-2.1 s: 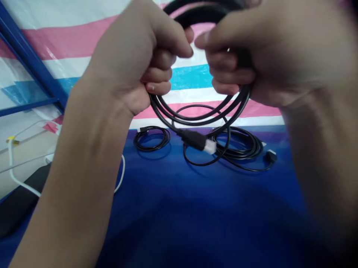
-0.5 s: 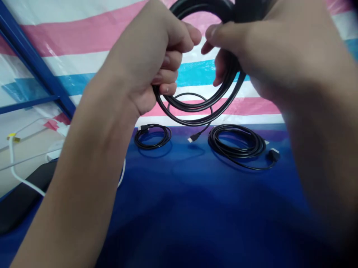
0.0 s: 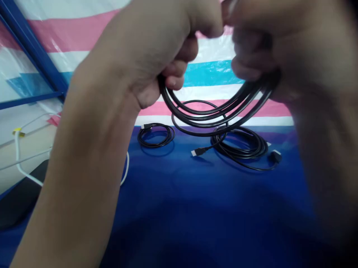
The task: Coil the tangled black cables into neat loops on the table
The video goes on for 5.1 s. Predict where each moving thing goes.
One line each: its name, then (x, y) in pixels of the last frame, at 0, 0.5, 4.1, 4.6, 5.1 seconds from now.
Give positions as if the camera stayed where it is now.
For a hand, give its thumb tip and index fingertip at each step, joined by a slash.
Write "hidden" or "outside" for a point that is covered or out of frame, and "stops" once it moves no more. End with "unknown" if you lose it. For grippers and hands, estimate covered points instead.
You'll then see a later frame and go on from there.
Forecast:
black HDMI cable: (217, 71) (213, 44) (199, 42) (193, 46) (191, 67)

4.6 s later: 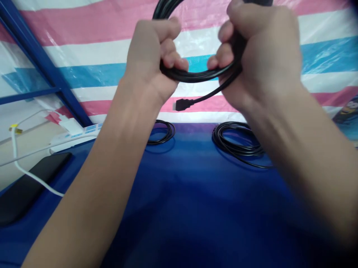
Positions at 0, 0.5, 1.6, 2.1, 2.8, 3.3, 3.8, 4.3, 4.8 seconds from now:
black HDMI cable: (201, 37) (199, 60) (207, 47) (198, 49) (199, 96) (158, 124) (156, 135) (153, 134) (152, 134)
left hand: (179, 23)/(159, 20) (192, 36)/(170, 29) (195, 33)/(172, 38) (171, 26)/(144, 30) (206, 68)/(193, 82) (150, 119)/(149, 118) (148, 127)/(144, 125) (146, 127)/(145, 118) (155, 154)/(154, 147)
right hand: (228, 8)/(231, 15) (205, 52)/(215, 52) (224, 31)/(231, 30) (211, 41)/(199, 46) (198, 75)/(208, 75) (157, 115)/(160, 117) (151, 121)/(152, 114) (164, 122)/(169, 115) (175, 133)/(169, 127)

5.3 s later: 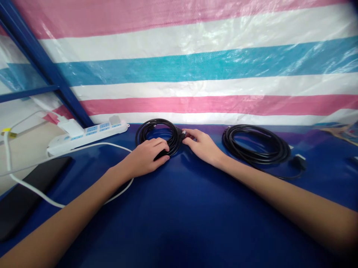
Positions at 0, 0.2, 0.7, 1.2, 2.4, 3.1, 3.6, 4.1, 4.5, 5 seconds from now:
black HDMI cable: (159, 137) (155, 138) (160, 138) (157, 137) (157, 137) (160, 139) (171, 139) stops
black HDMI cable: (257, 145) (257, 145) (257, 145) (257, 145) (257, 145) (257, 145) (257, 145) (258, 148) (259, 143) (273, 72)
left hand: (170, 156)/(169, 154) (169, 149)/(168, 147) (152, 133)/(148, 128) (152, 133)/(147, 130) (155, 130)/(147, 120) (164, 131)/(162, 119) (166, 135)/(167, 122) (176, 136)/(174, 132) (255, 122)/(242, 136) unknown
right hand: (184, 138)/(179, 133) (175, 141)/(178, 133) (176, 141)/(185, 135) (182, 140)/(185, 136) (158, 129)/(159, 122) (169, 142)/(171, 128) (173, 148)/(173, 136) (281, 181)/(278, 181) (268, 146)/(261, 145) unknown

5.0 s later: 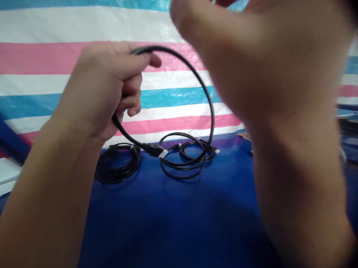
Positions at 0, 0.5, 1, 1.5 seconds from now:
black HDMI cable: (171, 112) (135, 104) (106, 74) (151, 75)
left hand: (152, 65)/(155, 71) (84, 62)/(87, 53) (17, 49)/(24, 34) (108, 49)/(107, 52)
right hand: outside/(185, 37) (119, 103)/(116, 104) (145, 74)/(139, 80) (173, 46)/(174, 73)

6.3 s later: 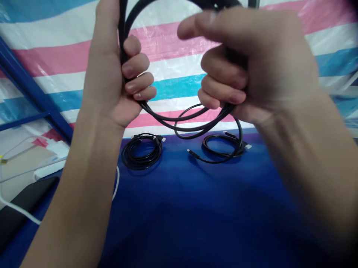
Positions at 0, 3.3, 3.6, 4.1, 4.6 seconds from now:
black HDMI cable: (179, 67) (173, 60) (182, 91) (175, 92) (184, 103)
right hand: (199, 27)/(187, 46) (174, 63)/(174, 55) (193, 94)/(189, 91) (190, 65)/(192, 66) (196, 84)/(200, 81)

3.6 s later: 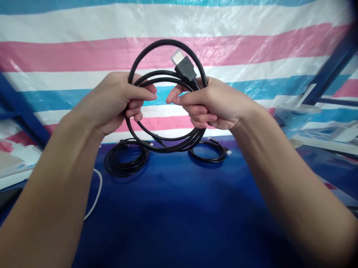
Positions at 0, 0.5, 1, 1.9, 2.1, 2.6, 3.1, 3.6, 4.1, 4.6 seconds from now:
black HDMI cable: (167, 100) (161, 101) (170, 112) (155, 97) (164, 97) (159, 99) (165, 124) (164, 97) (128, 146) (126, 155)
left hand: (153, 99)/(154, 97) (136, 80)/(136, 80) (148, 93)/(153, 93) (125, 57)/(128, 57) (131, 74)/(143, 72) (148, 85)/(136, 75) (164, 107)/(166, 95) (158, 93)/(159, 87) (126, 131)/(122, 137) (123, 146)/(123, 141)
right hand: (176, 104)/(172, 101) (174, 79)/(176, 79) (180, 95)/(183, 93) (176, 88)/(171, 91) (180, 86)/(177, 88) (173, 90)/(170, 89) (172, 106)/(162, 99) (183, 82)/(186, 77) (138, 139)/(140, 141) (140, 149)/(147, 144)

